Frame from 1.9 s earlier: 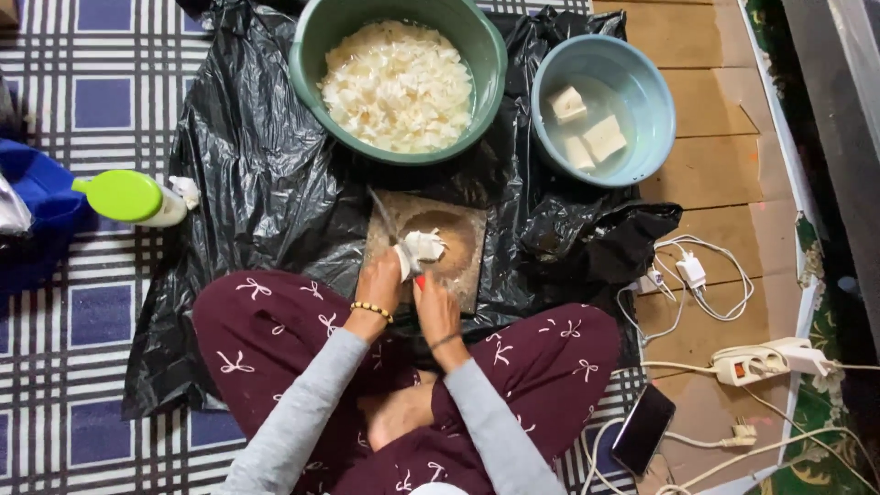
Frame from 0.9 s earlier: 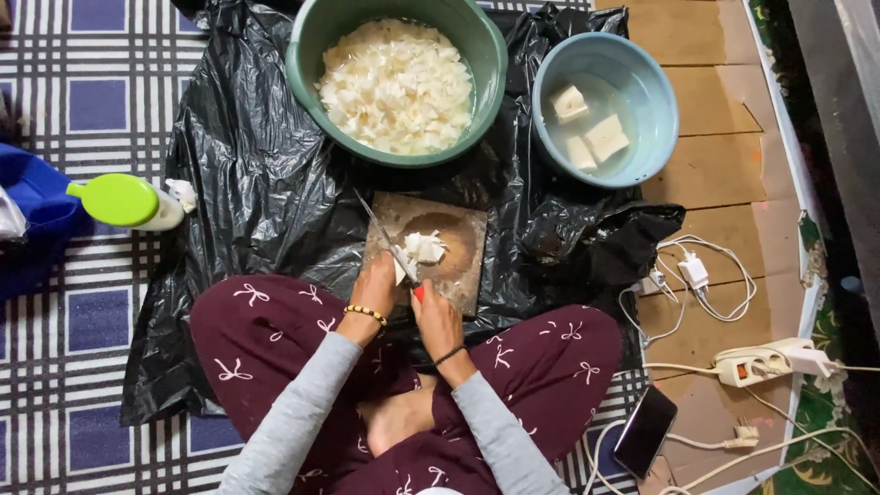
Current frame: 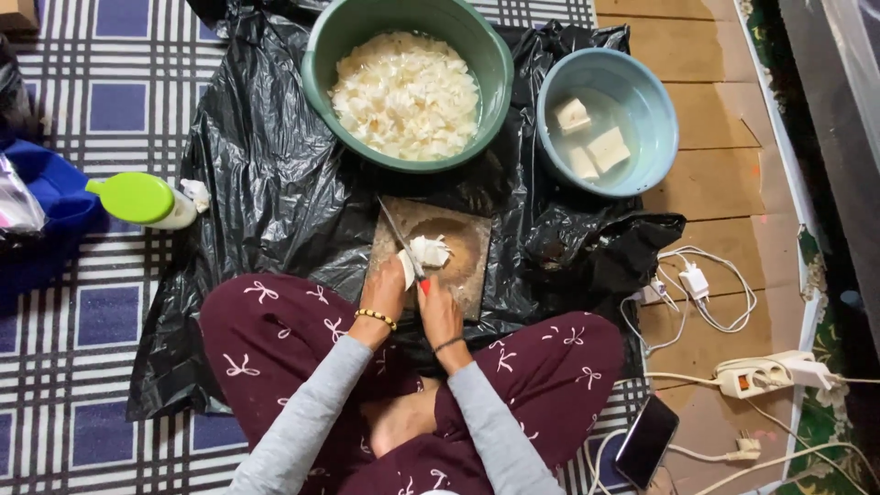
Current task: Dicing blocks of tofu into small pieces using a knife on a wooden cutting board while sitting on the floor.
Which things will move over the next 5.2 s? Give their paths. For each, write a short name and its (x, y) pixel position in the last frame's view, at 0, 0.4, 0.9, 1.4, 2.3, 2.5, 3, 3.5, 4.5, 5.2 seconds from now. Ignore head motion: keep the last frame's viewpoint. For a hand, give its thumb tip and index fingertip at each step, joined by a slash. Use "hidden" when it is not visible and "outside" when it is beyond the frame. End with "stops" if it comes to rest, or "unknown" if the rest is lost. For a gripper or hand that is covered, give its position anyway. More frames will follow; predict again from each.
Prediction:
red-handled knife: (408, 253) (426, 301) (404, 259) (406, 253) (409, 260) (434, 283) (415, 274) (443, 271) (435, 274) (422, 286)
white tofu block: (406, 268) (407, 268) (404, 272) (404, 270) (402, 271) (403, 270) (367, 266) (370, 265) (400, 265) (395, 269)
small pile of cut tofu pieces: (430, 252) (430, 252) (430, 252) (430, 252) (430, 252) (430, 252) (430, 252) (451, 252) stops
left hand: (397, 279)/(397, 272) (395, 283)/(394, 265) (396, 285)/(395, 268) (392, 280)/(396, 270) (391, 284)/(392, 265) (395, 284)/(395, 264) (376, 275)/(359, 261) (380, 273)/(363, 259) (391, 279)/(392, 254) (401, 286)/(382, 257)
right hand: (419, 288)/(431, 284) (432, 333)/(444, 333) (420, 299)/(430, 301) (420, 291)/(430, 292) (424, 294)/(433, 296) (439, 306)/(447, 309) (424, 307)/(428, 311) (442, 304)/(446, 309) (440, 306)/(444, 311) (432, 315)/(445, 316)

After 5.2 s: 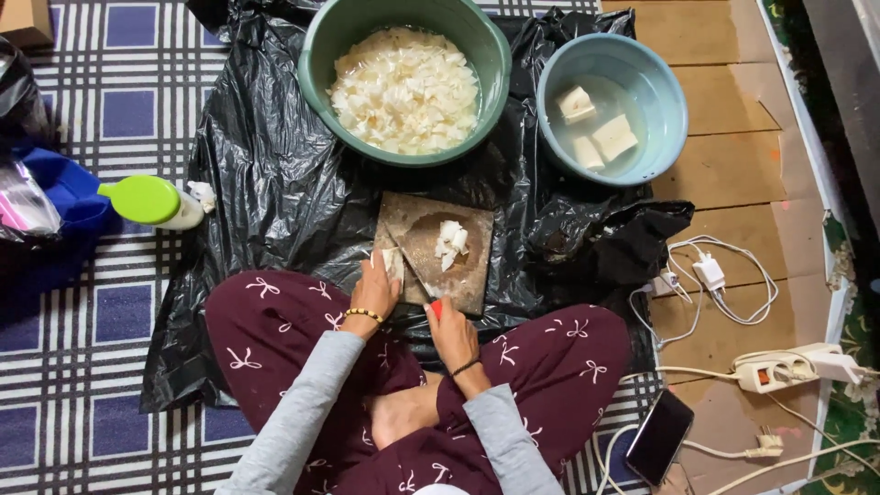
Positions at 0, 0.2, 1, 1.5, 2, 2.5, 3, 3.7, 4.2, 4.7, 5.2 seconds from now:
red-handled knife: (417, 279) (413, 286) (409, 290) (406, 282) (429, 269) (416, 291) (416, 286) (416, 286) (390, 243) (405, 252) (416, 289)
right hand: (426, 308)/(440, 309) (422, 315)/(438, 306) (416, 313)/(432, 310) (412, 309)/(428, 309) (435, 305)/(440, 317) (423, 319)/(438, 325) (424, 315)/(440, 315) (424, 317)/(440, 318) (405, 275)/(421, 275) (416, 280)/(430, 284) (424, 313)/(438, 314)

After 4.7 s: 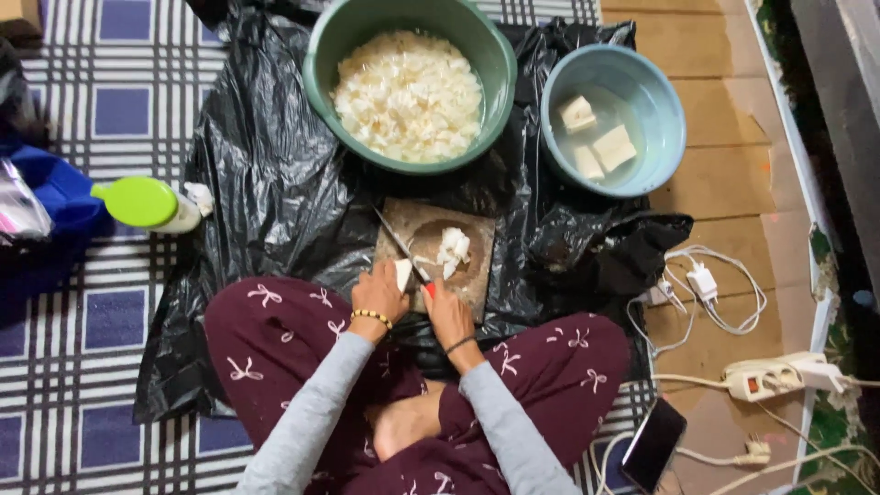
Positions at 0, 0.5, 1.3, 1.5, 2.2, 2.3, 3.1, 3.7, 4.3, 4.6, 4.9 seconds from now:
red-handled knife: (411, 260) (422, 298) (420, 294) (423, 304) (398, 252) (409, 255) (403, 266) (423, 299) (403, 263) (395, 251) (409, 265)
right hand: (422, 289)/(435, 293) (430, 322)/(444, 323) (427, 318)/(439, 319) (432, 331)/(445, 332) (417, 285)/(432, 282) (422, 286)/(437, 288) (422, 300)/(434, 301) (432, 326)/(444, 326) (420, 296)/(432, 296) (413, 282)/(427, 285) (423, 296)/(438, 300)

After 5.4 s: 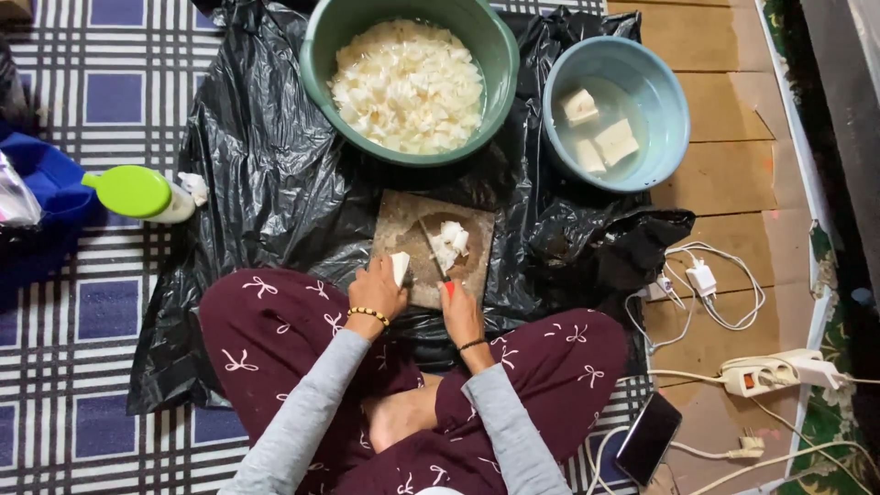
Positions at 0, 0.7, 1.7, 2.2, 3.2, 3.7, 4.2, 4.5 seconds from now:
red-handled knife: (439, 261) (421, 290) (396, 250) (400, 253) (421, 296) (397, 257) (400, 250) (411, 282)
right hand: (441, 284)/(450, 293) (428, 311)/(438, 317) (413, 284)/(427, 287) (415, 285)/(428, 290) (423, 319)/(437, 323) (412, 291)/(426, 291) (411, 280)/(426, 284) (417, 305)/(431, 309)

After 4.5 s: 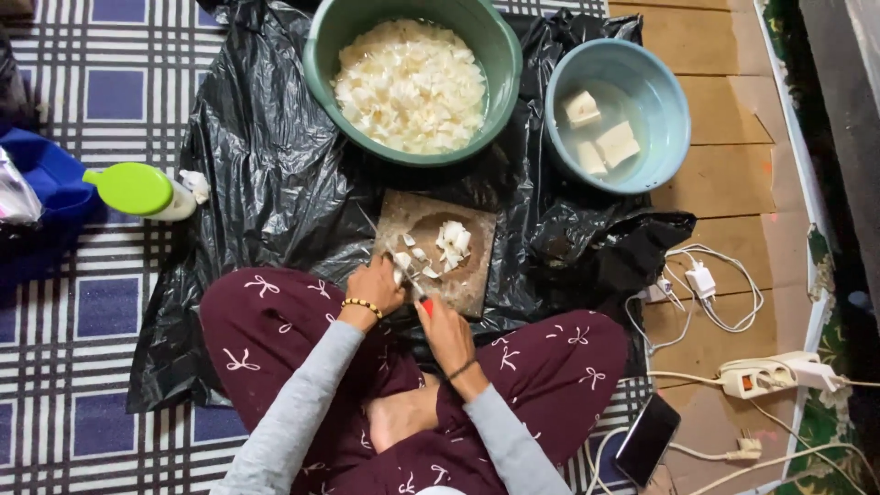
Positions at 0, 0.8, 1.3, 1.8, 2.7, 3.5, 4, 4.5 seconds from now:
red-handled knife: (411, 282) (396, 259) (403, 251) (423, 294) (397, 256) (398, 252) (406, 269) (407, 272)
right hand: (417, 305)/(431, 310) (413, 294)/(427, 295) (416, 282)/(428, 288) (430, 319)/(441, 321) (410, 289)/(424, 294) (413, 286)/(426, 290) (417, 297)/(430, 299) (419, 304)/(433, 302)

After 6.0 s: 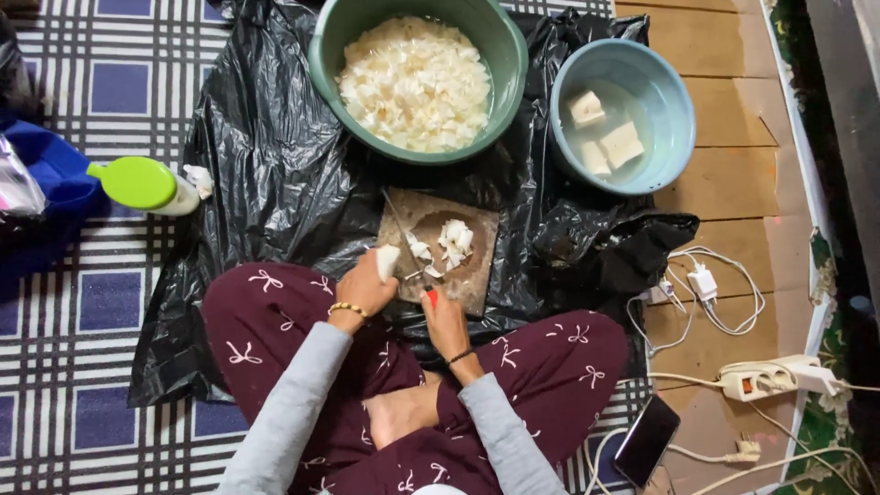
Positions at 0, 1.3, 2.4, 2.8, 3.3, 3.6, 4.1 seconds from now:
red-handled knife: (414, 258) (447, 269) (415, 227) (397, 204) (404, 205) (409, 214) (678, 65)
white tofu block: (386, 260) (368, 268) (403, 274) stops
left hand: (393, 277)/(376, 262) (380, 285)/(360, 267) (409, 299)/(390, 259) stops
right hand: (426, 291)/(429, 296) (471, 292)/(476, 291) (443, 265)/(446, 253) (423, 238)/(427, 229) (425, 241)/(431, 231) (430, 256)/(440, 244) (657, 132)/(662, 129)

